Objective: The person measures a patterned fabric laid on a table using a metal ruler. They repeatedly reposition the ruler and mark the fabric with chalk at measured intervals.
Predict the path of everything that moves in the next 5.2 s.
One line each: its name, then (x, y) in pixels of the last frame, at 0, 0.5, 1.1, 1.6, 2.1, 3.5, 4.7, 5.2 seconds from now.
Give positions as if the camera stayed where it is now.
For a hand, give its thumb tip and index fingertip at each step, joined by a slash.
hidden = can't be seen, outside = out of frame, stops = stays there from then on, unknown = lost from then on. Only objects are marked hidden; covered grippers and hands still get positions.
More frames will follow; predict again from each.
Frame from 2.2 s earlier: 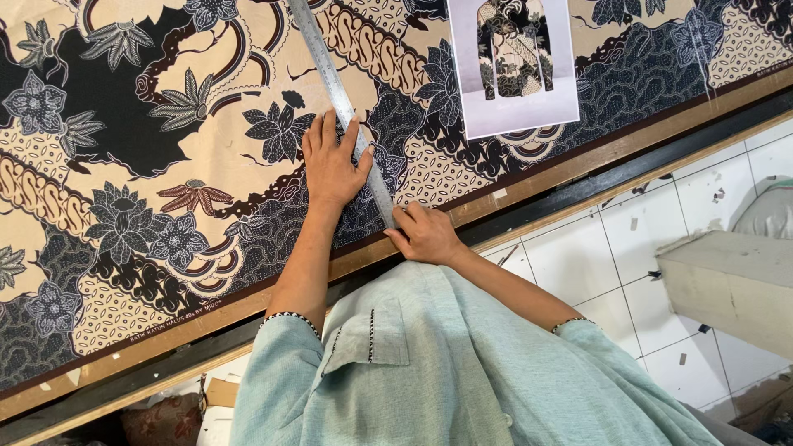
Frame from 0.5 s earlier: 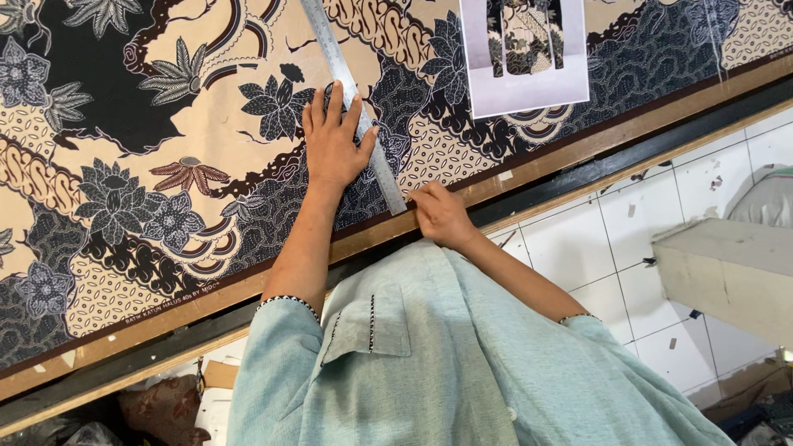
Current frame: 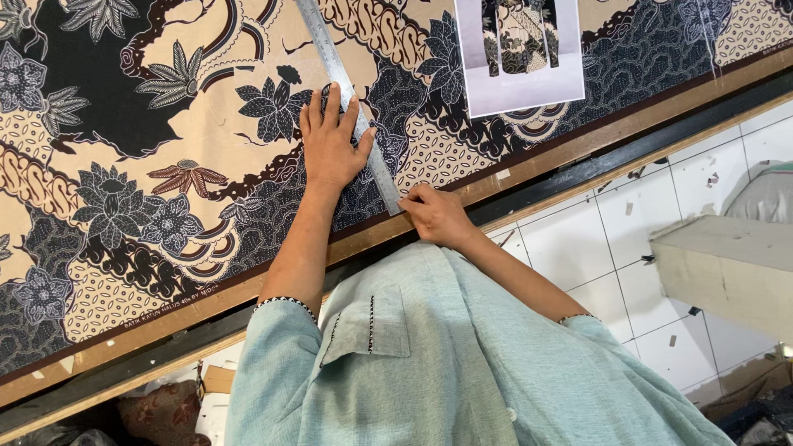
long metal ruler: (352, 104) (338, 70) (336, 56) outside (261, 17) outside (320, 87) (307, 68)
left hand: (372, 130)/(354, 99) (372, 128)/(356, 97) (364, 124)/(356, 94) (338, 141)/(330, 113) (315, 152)/(305, 123) (322, 160)/(318, 126) (335, 122)/(326, 87) (338, 125)/(317, 86)
right hand: (412, 212)/(401, 204) (399, 214)/(404, 207) (401, 212)/(405, 204) (423, 188)/(428, 183) (436, 188)/(444, 187) (461, 197)/(477, 201) (386, 213)/(385, 200) (373, 214)/(374, 196)

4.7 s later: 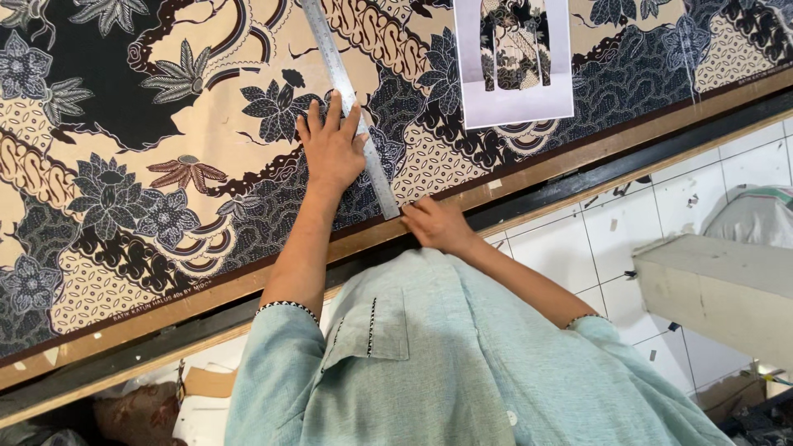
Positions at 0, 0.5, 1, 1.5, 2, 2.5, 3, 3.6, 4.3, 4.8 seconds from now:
long metal ruler: (352, 107) (342, 90) (337, 72) (341, 73) (330, 48) outside outside (324, 21) outside (328, 22)

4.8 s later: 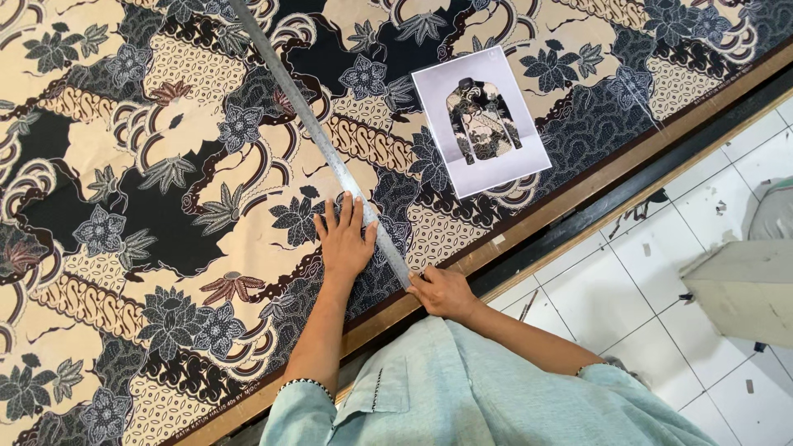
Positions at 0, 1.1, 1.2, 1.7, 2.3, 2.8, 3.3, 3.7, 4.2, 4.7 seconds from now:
long metal ruler: (326, 145) (363, 207) (362, 206) (362, 205) (343, 166) (314, 121) (310, 110) (309, 110) (320, 136) (323, 141)
right hand: (410, 292)/(409, 277) (419, 290)/(420, 282) (422, 292)/(422, 285) (429, 299)/(416, 287) stops

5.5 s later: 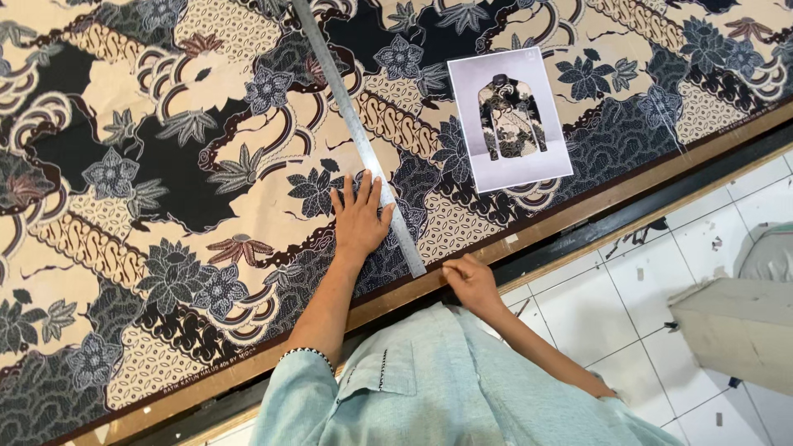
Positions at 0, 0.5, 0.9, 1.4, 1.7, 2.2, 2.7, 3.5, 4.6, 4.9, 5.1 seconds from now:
long metal ruler: (361, 138) (375, 171) (373, 163) (382, 184) (382, 185) (386, 189) (391, 200) (391, 197) stops
white tailor's chalk: hidden (461, 276) (448, 261) (444, 259) (429, 235) (411, 206) (408, 209) (451, 297) (453, 280) (451, 274) (446, 262)
right hand: (446, 271)/(445, 265) (458, 277)/(454, 265) (445, 260)/(441, 256) (443, 258)/(442, 253) (427, 233)/(427, 222) (408, 204)/(413, 201) (408, 211)/(415, 211) (452, 299)/(451, 289) (454, 281)/(454, 272) (452, 275)/(453, 266) (448, 264)/(448, 254)

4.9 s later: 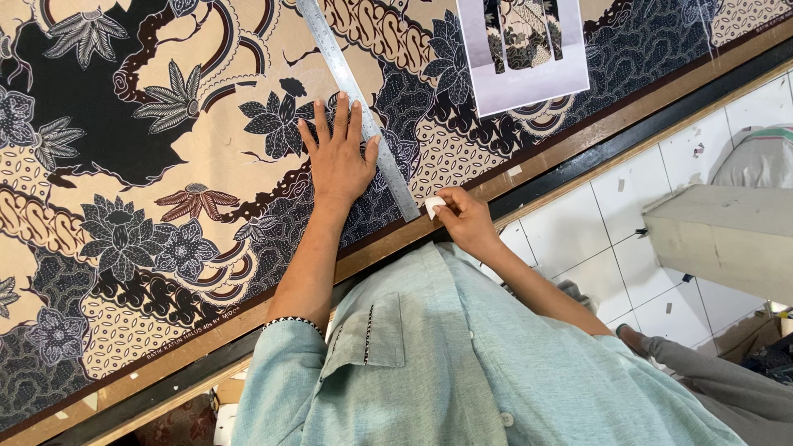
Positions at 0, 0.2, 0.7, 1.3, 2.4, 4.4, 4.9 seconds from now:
long metal ruler: (359, 109) (359, 108) (358, 99) (356, 89) (314, 26) outside outside
white tailor's chalk: (434, 206) (429, 193) (399, 150) (379, 102) outside hidden (426, 168)
right hand: (435, 207)/(436, 196) (431, 196)/(432, 183) (398, 149)/(399, 136) (378, 102)/(381, 95) outside outside (428, 160)/(422, 157)

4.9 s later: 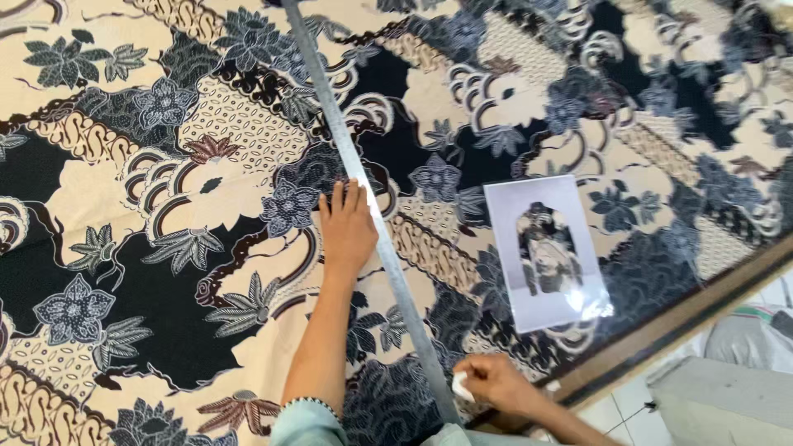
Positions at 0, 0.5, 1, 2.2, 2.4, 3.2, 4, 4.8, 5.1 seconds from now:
long metal ruler: (369, 213) (364, 254) (375, 295) (435, 276) (438, 266) (437, 274) stops
left hand: (366, 215)/(361, 189) (372, 277)/(358, 252) outside/(389, 419) outside/(393, 437) outside/(391, 438) outside/(383, 436) stops
right hand: (464, 378)/(457, 374) (488, 430)/(493, 432) outside/(464, 437) (512, 373)/(501, 351) (514, 357)/(506, 341) (507, 381)/(508, 347) (507, 386)/(511, 357) stops

